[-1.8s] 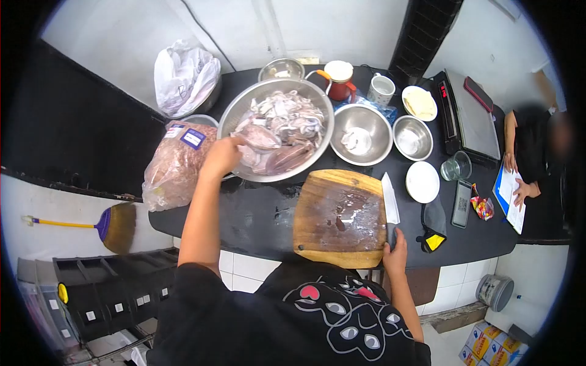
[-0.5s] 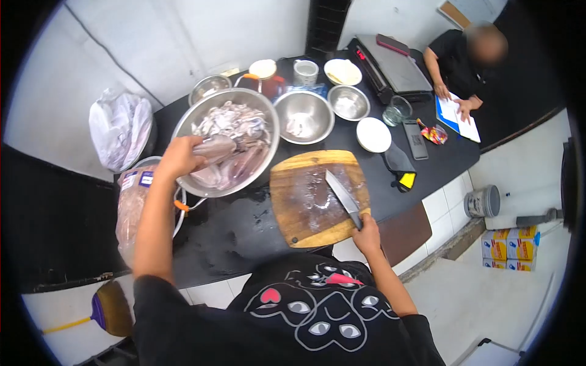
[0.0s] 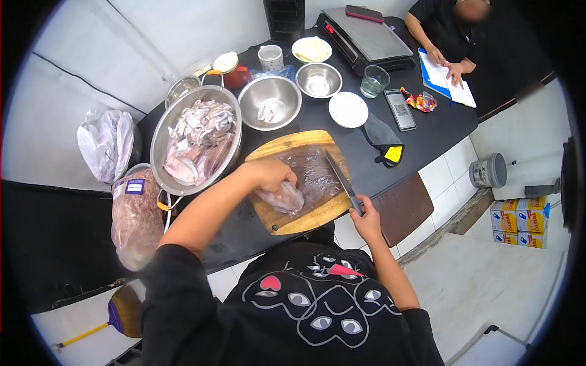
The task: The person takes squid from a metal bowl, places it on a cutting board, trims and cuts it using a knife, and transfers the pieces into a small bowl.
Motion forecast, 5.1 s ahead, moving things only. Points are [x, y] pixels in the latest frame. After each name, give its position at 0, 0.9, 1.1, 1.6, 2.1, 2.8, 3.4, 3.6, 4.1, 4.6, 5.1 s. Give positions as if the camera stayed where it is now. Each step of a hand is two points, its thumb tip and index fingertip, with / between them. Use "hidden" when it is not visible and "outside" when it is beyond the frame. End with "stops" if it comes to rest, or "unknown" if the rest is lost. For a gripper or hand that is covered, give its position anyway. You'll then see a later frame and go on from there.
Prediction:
kitchen knife with gray handle: [344, 183] [345, 180] [340, 181] [337, 187] [339, 188] [336, 184] [356, 183] [359, 181] [350, 190] [309, 189] [289, 194]
pink squid body tube: [282, 197] [187, 169] [182, 154] stops
squid head with tentacles: hidden hidden hidden hidden [200, 121] [163, 90] [287, 172] [310, 159] [315, 150] stops
left hand: [278, 199]/[291, 187] [179, 169]/[184, 155] [182, 142]/[186, 133] [216, 119]/[210, 113] [211, 113]/[207, 111] [172, 83]/[187, 80] [270, 158]/[286, 156] [294, 153]/[305, 146] [262, 173]/[263, 163] [268, 183]/[263, 170] [271, 185]/[267, 180]
right hand: [351, 211]/[358, 197] [355, 211]/[359, 197] [351, 211]/[355, 197] [348, 220]/[353, 206] [349, 221]/[354, 207] [347, 212]/[351, 198] [362, 211]/[367, 199] [367, 210]/[372, 195] [362, 218]/[362, 205] [329, 217]/[322, 196] [310, 224]/[302, 205]

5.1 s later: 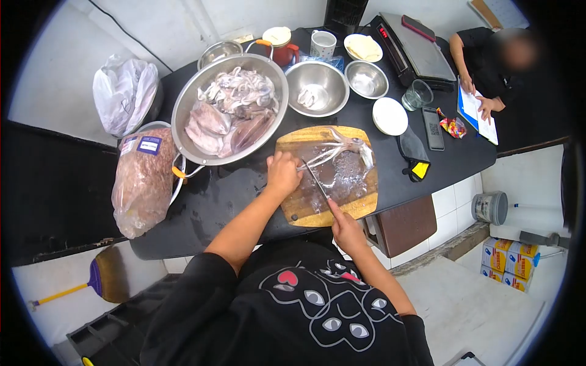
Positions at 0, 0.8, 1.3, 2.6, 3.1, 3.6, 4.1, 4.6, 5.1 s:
kitchen knife with gray handle: [320, 187] [324, 173] [345, 194] [321, 187] [320, 185] [319, 184] [314, 172] [328, 199] [338, 193]
squid head with tentacles: [353, 147] [346, 142] [347, 142] [338, 152] stops
left hand: [300, 173]/[298, 166] [303, 179]/[299, 166] [308, 160]/[306, 156] [287, 170]/[285, 166] [286, 170]/[286, 167] [287, 170]/[287, 167] [285, 171]/[285, 167] [281, 181]/[286, 170] [286, 182]/[284, 175]
right hand: [334, 221]/[331, 200] [336, 208]/[333, 187] [354, 226]/[354, 205] [334, 218]/[332, 196] [332, 219]/[331, 197] [330, 218]/[329, 196] [325, 208]/[322, 186] [343, 231]/[341, 209] [357, 220]/[350, 201]

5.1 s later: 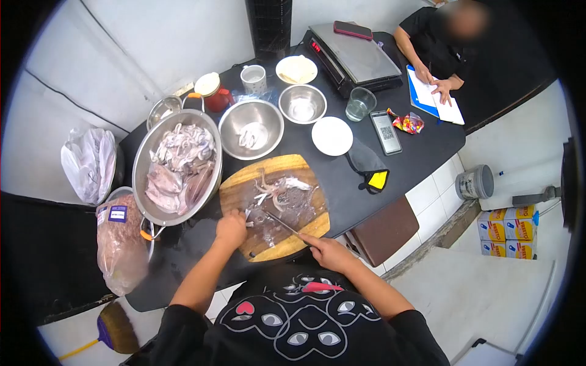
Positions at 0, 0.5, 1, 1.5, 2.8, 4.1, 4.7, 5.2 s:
kitchen knife with gray handle: [288, 229] [304, 221] [321, 218] [324, 220] [288, 223] [284, 224] [323, 241] [335, 235]
squid head with tentacles: [281, 186] [281, 186] [281, 186] [288, 185] [257, 193] [268, 183] [269, 207] [266, 212]
small bunch of cut tentacle tips: [247, 219] [307, 157] [334, 139] stops
left hand: [242, 226]/[239, 219] [316, 162]/[309, 154] [287, 156]/[283, 160] [282, 192]/[278, 177] [250, 200]/[252, 190] [267, 200]/[255, 184] [265, 200]/[278, 198] [263, 214]/[267, 207]
right hand: [313, 250]/[301, 234] [332, 236]/[315, 224] [345, 232]/[329, 218] [349, 244]/[339, 226] [385, 171]/[394, 158] [299, 231]/[296, 221] [349, 257]/[350, 248] [357, 254]/[360, 247]

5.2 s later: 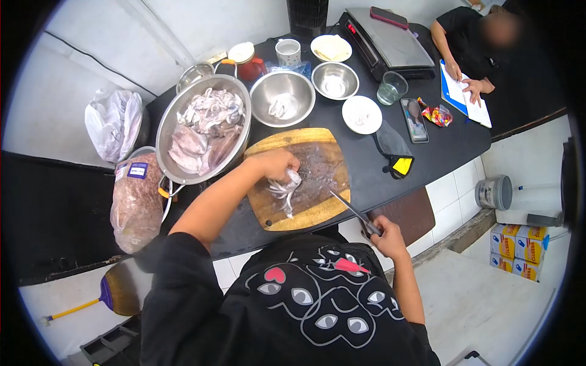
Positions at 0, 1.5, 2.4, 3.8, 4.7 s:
kitchen knife with gray handle: [355, 212] [355, 202] [347, 199] [316, 195] [304, 191]
squid head with tentacles: [288, 181] [305, 170] [302, 164] stops
left hand: [285, 181]/[291, 175] [300, 181]/[297, 170] [289, 174]/[288, 169] stops
right hand: [374, 235]/[378, 229] [372, 230]/[376, 224] [359, 222]/[360, 215] [329, 221]/[326, 200] [321, 218]/[314, 197]

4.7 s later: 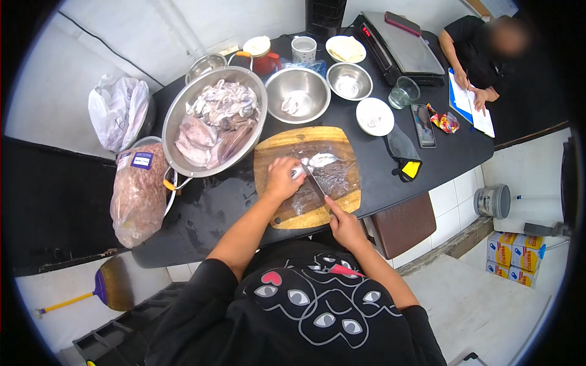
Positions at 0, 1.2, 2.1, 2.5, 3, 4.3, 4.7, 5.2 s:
kitchen knife with gray handle: [318, 189] [318, 189] [313, 187] [315, 191] [312, 189] [323, 204] [323, 204] [327, 200]
left hand: [302, 175]/[299, 165] [299, 176]/[296, 166] [297, 176]/[294, 167] [296, 177]/[293, 169] [295, 178]/[293, 169] [295, 179]/[290, 169] [295, 189]/[295, 176] [291, 183]/[285, 176]
right hand: [332, 217]/[327, 196] [334, 216]/[328, 197] [328, 211]/[322, 192] [329, 212]/[323, 194] [328, 213]/[321, 194] [342, 230]/[334, 211] [343, 230]/[336, 213] [344, 227]/[339, 208]

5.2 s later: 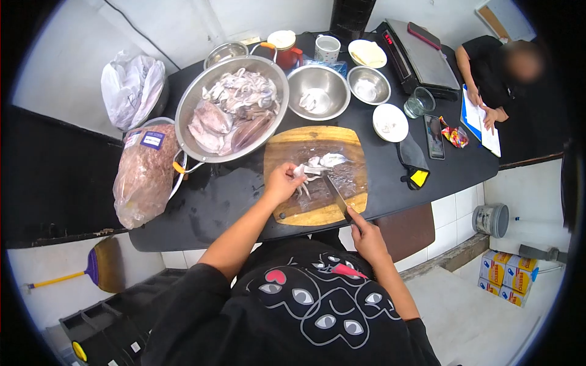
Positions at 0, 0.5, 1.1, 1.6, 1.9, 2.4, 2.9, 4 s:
kitchen knife with gray handle: [338, 199] [319, 192] [317, 189] [315, 187] [314, 185] [317, 187] [327, 193] [364, 206]
right hand: [352, 227]/[349, 207] [334, 216]/[325, 197] [333, 213]/[324, 195] [332, 213]/[323, 195] [330, 208]/[321, 191] [333, 209]/[323, 192] [347, 214]/[336, 198] [380, 231]/[374, 213]

